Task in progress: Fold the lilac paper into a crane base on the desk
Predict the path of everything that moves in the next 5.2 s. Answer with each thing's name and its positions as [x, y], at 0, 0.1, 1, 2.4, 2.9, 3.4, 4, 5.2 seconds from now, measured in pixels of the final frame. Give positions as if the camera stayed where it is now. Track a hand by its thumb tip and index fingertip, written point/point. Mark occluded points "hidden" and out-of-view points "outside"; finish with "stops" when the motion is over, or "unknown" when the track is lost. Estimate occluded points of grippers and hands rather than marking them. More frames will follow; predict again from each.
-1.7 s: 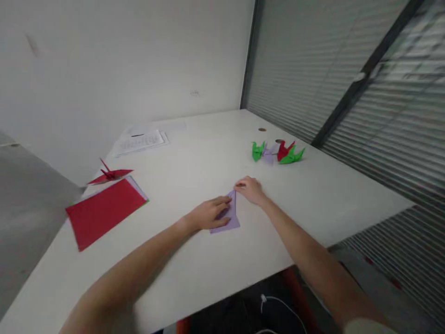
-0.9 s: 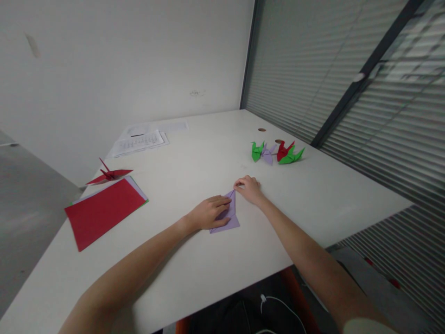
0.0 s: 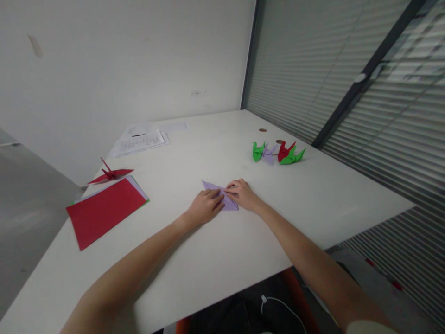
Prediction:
partly folded lilac paper: [221, 197] [218, 194] [225, 187] [232, 188] [232, 188] [232, 188] [216, 182] [203, 191]
left hand: [224, 205]/[225, 198] [222, 201]/[222, 196] [228, 214]/[228, 197] [224, 215]/[235, 214] [224, 217]/[237, 209] [227, 220]/[237, 213] [228, 216]/[230, 205] [220, 199]/[225, 190]
right hand: [226, 194]/[222, 193] [225, 197]/[219, 195] [232, 190]/[227, 189] [229, 189]/[229, 183] [229, 189]/[229, 183] [229, 188]/[229, 183] [234, 192]/[222, 192] [227, 200]/[221, 197]

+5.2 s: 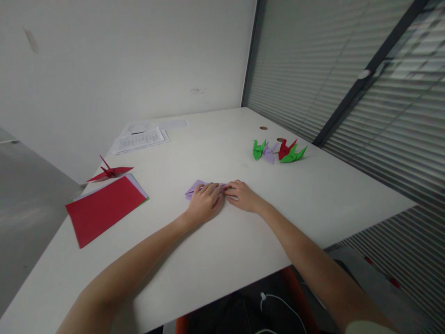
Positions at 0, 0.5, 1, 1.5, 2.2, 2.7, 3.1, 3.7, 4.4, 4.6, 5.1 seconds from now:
partly folded lilac paper: [203, 189] [204, 189] [202, 189] [202, 190] [202, 190] [202, 190] [202, 190] [201, 191] [201, 190] [203, 191] [226, 208]
left hand: [220, 198]/[224, 189] [215, 194]/[218, 196] [214, 194]/[217, 192] [214, 194]/[216, 195] [214, 195]/[216, 195] [214, 194]/[216, 195] [215, 195]/[216, 196] [213, 195]/[216, 194] [214, 195]/[216, 196] [213, 195]/[215, 195] [224, 211]/[226, 198]
right hand: [226, 198]/[220, 195] [223, 200]/[217, 193] [229, 188]/[226, 185] [230, 185]/[228, 184] [226, 187]/[231, 179] [232, 186]/[226, 186] [231, 191]/[229, 190] [232, 187]/[227, 184] [230, 191]/[222, 186] [228, 194]/[220, 191] [228, 186]/[226, 186]

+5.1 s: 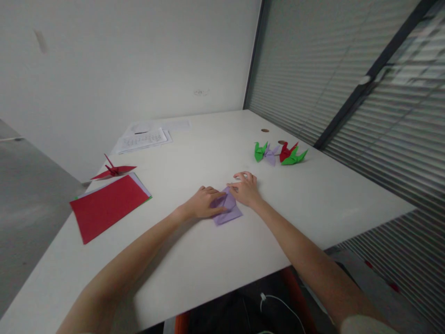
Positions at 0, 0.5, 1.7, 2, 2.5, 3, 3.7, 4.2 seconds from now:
partly folded lilac paper: [227, 208] [225, 191] [226, 191] [227, 192] [226, 191] [228, 189] stops
left hand: [225, 210]/[227, 198] [221, 198]/[222, 195] [220, 199]/[220, 197] [220, 199]/[220, 197] [214, 194]/[218, 193] [207, 192]/[205, 192] [209, 193]/[215, 190] [204, 198]/[209, 195]
right hand: [229, 186]/[227, 186] [233, 191]/[228, 192] [237, 189]/[243, 191] [238, 180]/[238, 181] [239, 185]/[239, 186] [243, 184]/[245, 182] [243, 184]/[246, 180] [244, 184]/[249, 180]

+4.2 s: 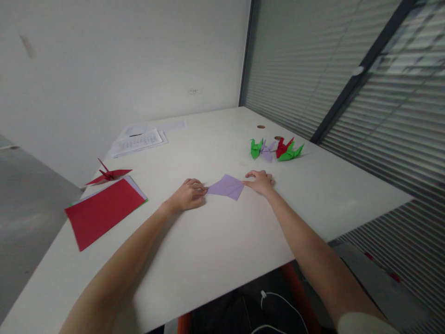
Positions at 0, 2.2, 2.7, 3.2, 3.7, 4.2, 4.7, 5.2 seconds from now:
partly folded lilac paper: [227, 187] [219, 190] [218, 190] [217, 189] [216, 187] [220, 187] stops
left hand: [202, 198]/[207, 194] [214, 199]/[217, 193] [209, 195]/[217, 193] [209, 195]/[218, 193] [216, 199]/[215, 197] [217, 207]/[221, 201] [210, 204]/[214, 208] [214, 212]/[222, 209]

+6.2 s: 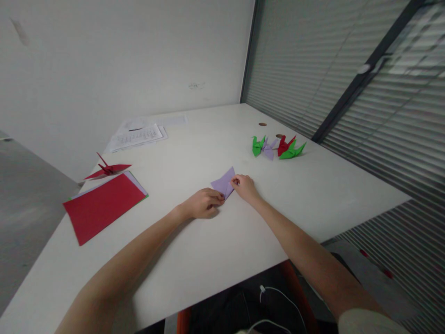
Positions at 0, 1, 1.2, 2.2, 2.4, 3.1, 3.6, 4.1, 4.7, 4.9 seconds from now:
left hand: [214, 207]/[224, 207] [220, 202]/[226, 206] [222, 203]/[226, 206] [222, 203]/[226, 206] [217, 202]/[227, 203] [223, 204]/[224, 208] [220, 205]/[227, 204] [221, 202]/[231, 201] stops

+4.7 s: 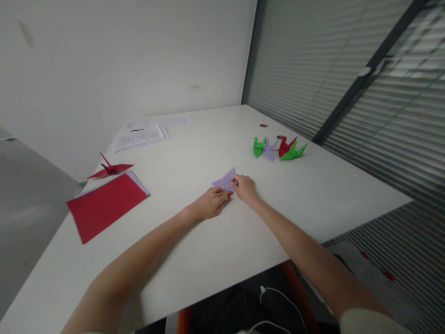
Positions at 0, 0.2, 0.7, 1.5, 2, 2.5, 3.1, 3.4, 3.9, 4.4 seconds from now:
partly folded lilac paper: [225, 184] [225, 183] [225, 184] [231, 189] [235, 195] [235, 196] [234, 198] [234, 199] [231, 201] [232, 204]
left hand: [223, 203]/[230, 203] [223, 202]/[231, 201] [226, 202]/[233, 200] [228, 206]/[229, 199] [230, 207]/[228, 198] [225, 200]/[230, 196] [225, 203]/[226, 197] [223, 202]/[226, 194] [216, 193]/[219, 193] [221, 198]/[222, 191]
right hand: [232, 182]/[232, 182] [233, 182]/[232, 182] [232, 182]/[237, 178] [244, 174]/[243, 175] [233, 185]/[234, 181] [231, 184]/[228, 184] [228, 190]/[223, 191] [228, 191]/[222, 192] [226, 194]/[219, 194] [227, 195]/[219, 196]

